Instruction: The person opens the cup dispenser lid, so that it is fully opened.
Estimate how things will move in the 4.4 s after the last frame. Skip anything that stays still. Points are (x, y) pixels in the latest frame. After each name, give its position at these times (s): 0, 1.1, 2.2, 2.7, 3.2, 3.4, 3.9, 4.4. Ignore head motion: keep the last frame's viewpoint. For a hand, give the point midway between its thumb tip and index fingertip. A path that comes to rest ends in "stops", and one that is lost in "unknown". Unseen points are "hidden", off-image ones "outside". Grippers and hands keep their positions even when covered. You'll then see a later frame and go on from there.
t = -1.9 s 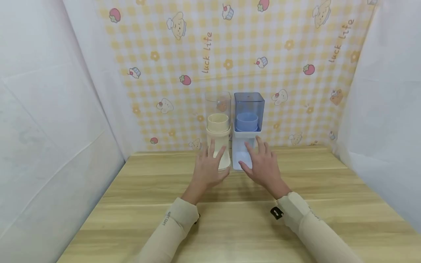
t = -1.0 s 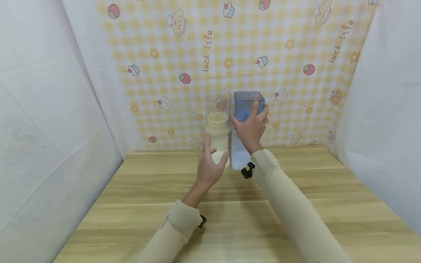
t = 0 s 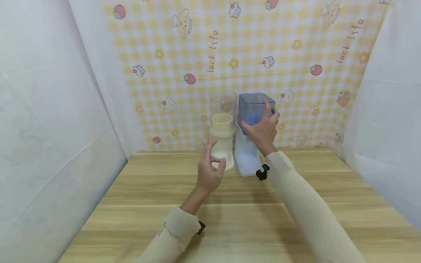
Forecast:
light blue cup dispenser base: (247, 148) (248, 175) (249, 221) (247, 220) (247, 218) (247, 219) (246, 217) (250, 218)
translucent blue square dispenser lid: (255, 113) (254, 134) (253, 173) (253, 172) (253, 171) (253, 172) (252, 173) (256, 172)
left hand: (215, 149) (214, 153) (229, 188) (234, 190) stops
right hand: (251, 109) (264, 130) (269, 169) (267, 171) (265, 171) (265, 170) (265, 177) (270, 170)

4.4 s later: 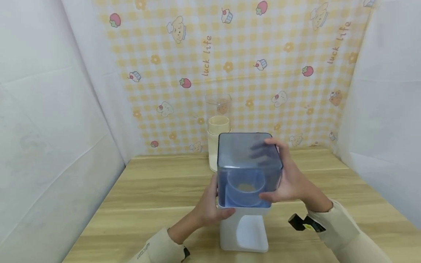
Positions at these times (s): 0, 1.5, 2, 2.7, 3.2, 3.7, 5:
light blue cup dispenser base: (244, 214) (238, 202) (233, 200) (232, 195) (233, 191) (234, 188) (245, 163)
translucent blue square dispenser lid: (249, 169) hidden (318, 186) (308, 196) (300, 199) (291, 203) (270, 209)
left hand: (230, 189) (222, 183) (215, 177) (207, 171) (213, 168) (221, 169) (237, 144)

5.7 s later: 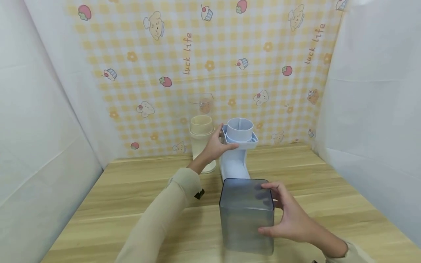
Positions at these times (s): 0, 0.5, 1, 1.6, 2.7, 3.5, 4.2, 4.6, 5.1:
light blue cup dispenser base: (236, 150) (237, 146) (238, 145) (237, 144) (236, 140) (230, 136) stops
translucent blue square dispenser lid: (247, 215) (254, 210) (258, 205) (254, 198) (248, 178) (239, 179) (240, 171) (238, 169) (237, 165)
left hand: (227, 133) (228, 130) (228, 130) (232, 129) (228, 127) (215, 146) (207, 165) (205, 171) (203, 173)
right hand: (259, 208) (263, 207) (264, 207) (262, 201) (260, 180) (256, 170) (254, 164) (252, 163) (253, 161)

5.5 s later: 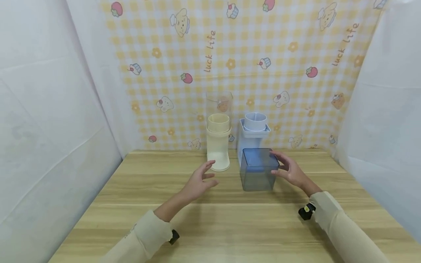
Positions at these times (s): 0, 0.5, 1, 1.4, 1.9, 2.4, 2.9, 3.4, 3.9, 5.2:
cream cup dispenser base: (218, 142) (218, 142) (218, 142) (218, 142) (218, 142) (215, 144) (212, 146) (211, 149) (211, 155) (224, 201)
clear rounded dispenser lid: (219, 109) (219, 109) (219, 109) (219, 109) (218, 109) (219, 111) (217, 112) (217, 115) (218, 120) (229, 158)
left hand: (214, 171) (209, 161) (212, 161) (212, 162) (212, 165) (208, 166) (208, 167) (201, 163) (195, 162) (189, 163)
right hand: (270, 161) (268, 139) (245, 121) (232, 112) (216, 103) (212, 108) (214, 111) (216, 111) (220, 115) (242, 152)

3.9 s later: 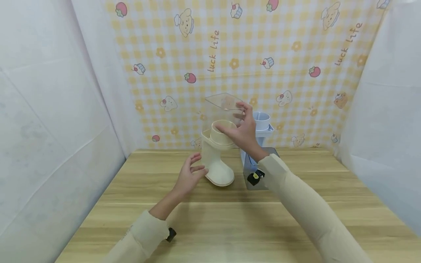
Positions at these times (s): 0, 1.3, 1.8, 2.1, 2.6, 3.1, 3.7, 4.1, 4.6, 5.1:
cream cup dispenser base: (216, 154) (232, 199) (240, 217) (241, 218) (242, 217) (241, 217) (241, 217) (241, 217) (243, 219) (244, 220)
clear rounded dispenser lid: (222, 119) (236, 157) (244, 175) (249, 177) (248, 176) (248, 177) (249, 178) (247, 177) (255, 177) (254, 177)
left hand: (200, 161) (194, 163) (211, 185) (218, 193) (225, 196) (231, 198) stops
right hand: (224, 114) (249, 151) (257, 170) (260, 170) (259, 169) (257, 172) (256, 176) (254, 170) (261, 177) (261, 173)

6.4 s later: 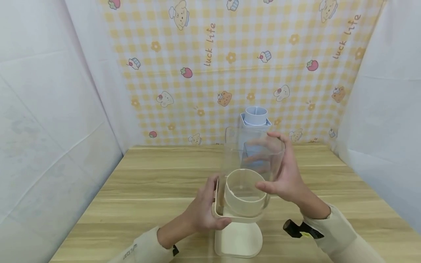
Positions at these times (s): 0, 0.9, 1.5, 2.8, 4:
cream cup dispenser base: (239, 216) (232, 213) (223, 208) (216, 198) (209, 153)
clear rounded dispenser lid: (253, 165) (304, 156) (301, 178) (261, 208) (238, 203)
left hand: (227, 198) (214, 194) (200, 188) (207, 178) (198, 137)
right hand: (260, 158) (318, 151) (320, 173) (272, 202) (246, 191)

